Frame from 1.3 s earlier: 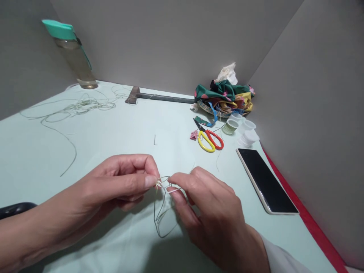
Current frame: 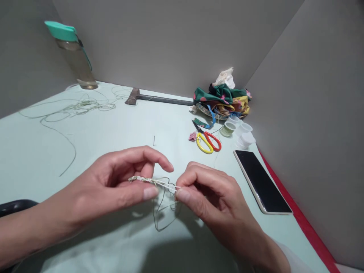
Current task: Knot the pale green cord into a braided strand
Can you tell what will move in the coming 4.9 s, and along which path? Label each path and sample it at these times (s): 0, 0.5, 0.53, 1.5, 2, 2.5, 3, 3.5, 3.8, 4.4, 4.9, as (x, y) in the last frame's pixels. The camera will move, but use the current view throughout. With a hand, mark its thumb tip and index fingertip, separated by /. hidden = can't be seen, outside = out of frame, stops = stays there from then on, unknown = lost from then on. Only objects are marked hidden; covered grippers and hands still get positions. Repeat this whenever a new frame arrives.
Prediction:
pale green braided cord: (156, 182) (154, 185) (154, 185) (153, 183) (154, 186) (154, 189) (154, 188) (153, 188) (153, 188) (157, 181) (156, 180)
left hand: (165, 182)/(166, 174) (166, 188)/(156, 199) (166, 190)/(155, 199) (161, 184)/(158, 190) (160, 190)/(148, 197) (161, 201)/(149, 204) (161, 191)/(148, 200) (159, 192)/(149, 199) (163, 191)/(154, 200) (159, 176)/(155, 193) (157, 177)/(156, 187)
right hand: (172, 189)/(181, 208) (169, 193)/(180, 213) (168, 193)/(180, 213) (167, 195)/(179, 213) (166, 191)/(183, 204) (173, 180)/(179, 201) (182, 180)/(178, 192) (162, 191)/(155, 205) (161, 193)/(158, 206) (171, 184)/(163, 194) (164, 189)/(164, 196)

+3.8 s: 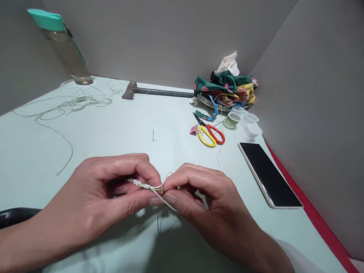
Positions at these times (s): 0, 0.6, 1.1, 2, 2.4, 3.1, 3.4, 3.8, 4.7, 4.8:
pale green braided cord: (152, 188) (157, 180) (155, 178) (158, 185) (158, 187) (161, 184) (160, 183) stops
left hand: (163, 190)/(154, 201) (159, 174)/(155, 192) (157, 176)/(156, 186) (157, 179)/(158, 200) (157, 188)/(152, 199) (163, 180)/(157, 196) (160, 177)/(156, 194) (161, 175)/(155, 194) (161, 175)/(154, 191) (161, 174)/(153, 191)
right hand: (161, 193)/(158, 207) (172, 182)/(163, 194) (165, 188)/(164, 196) (166, 187)/(165, 200) (161, 188)/(172, 190) (158, 192)/(174, 192) (158, 189)/(174, 193) (160, 189)/(176, 194) (159, 190)/(176, 193) (159, 193)/(175, 195)

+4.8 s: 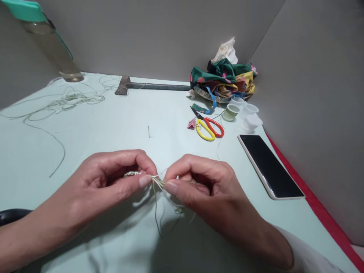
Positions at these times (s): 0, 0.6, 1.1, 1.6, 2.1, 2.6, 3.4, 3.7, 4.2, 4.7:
left hand: (154, 172)/(148, 189) (158, 175)/(150, 192) (156, 175)/(150, 193) (158, 176)/(149, 199) (153, 170)/(149, 190) (155, 173)/(146, 192) (156, 175)/(146, 196) (155, 171)/(145, 193) (157, 174)/(145, 197) (156, 167)/(158, 177)
right hand: (152, 191)/(169, 193) (160, 175)/(160, 174) (163, 173)/(165, 187) (166, 178)/(177, 200) (174, 171)/(168, 171) (160, 186)/(160, 191) (173, 181)/(163, 187) (175, 179)/(166, 189) (174, 182)/(167, 194) (175, 182)/(171, 193)

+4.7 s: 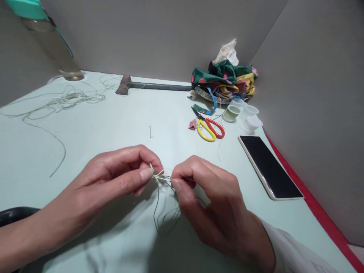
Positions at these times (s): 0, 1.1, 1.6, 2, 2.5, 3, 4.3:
pale green braided cord: (158, 177) (157, 180) (157, 200) (155, 198) (157, 172) (157, 173) (169, 164)
left hand: (159, 168)/(161, 177) (158, 180)/(165, 188) unknown
right hand: (178, 182)/(175, 194) (159, 183)/(159, 191) (142, 171)/(129, 175) (123, 164)/(124, 180) (139, 189)/(147, 164) (155, 178)/(162, 177) (173, 167)/(179, 178)

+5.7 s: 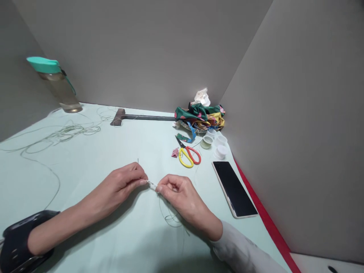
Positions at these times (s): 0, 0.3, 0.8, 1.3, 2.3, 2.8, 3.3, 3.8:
pale green braided cord: (152, 186) (154, 176) (147, 175) (140, 172) (135, 161) (137, 161) (139, 164) (141, 167)
pink binder clip: (175, 152) (175, 152) (175, 152) (175, 152) (153, 163) (143, 161) (143, 166) (145, 169)
left hand: (149, 178)/(145, 186) (148, 174)/(145, 185) (158, 184)/(150, 191) (142, 164)/(141, 174) (137, 156)/(129, 170) (137, 158)/(131, 169) (138, 161)/(132, 174) (140, 163)/(137, 176)
right hand: (156, 187)/(160, 196) (160, 178)/(160, 187) (152, 188)/(145, 196) (175, 154)/(174, 156) (158, 152)/(156, 163) (140, 167)/(144, 162) (144, 169)/(140, 170) (150, 169)/(139, 171)

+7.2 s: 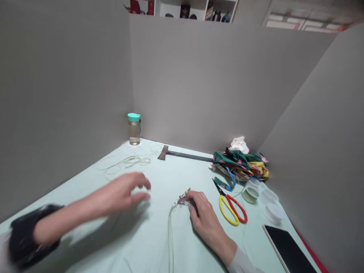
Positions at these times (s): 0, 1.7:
left hand: (148, 193)/(148, 192) (142, 126)/(140, 123)
right hand: (186, 203)/(183, 200) (203, 202)/(195, 191)

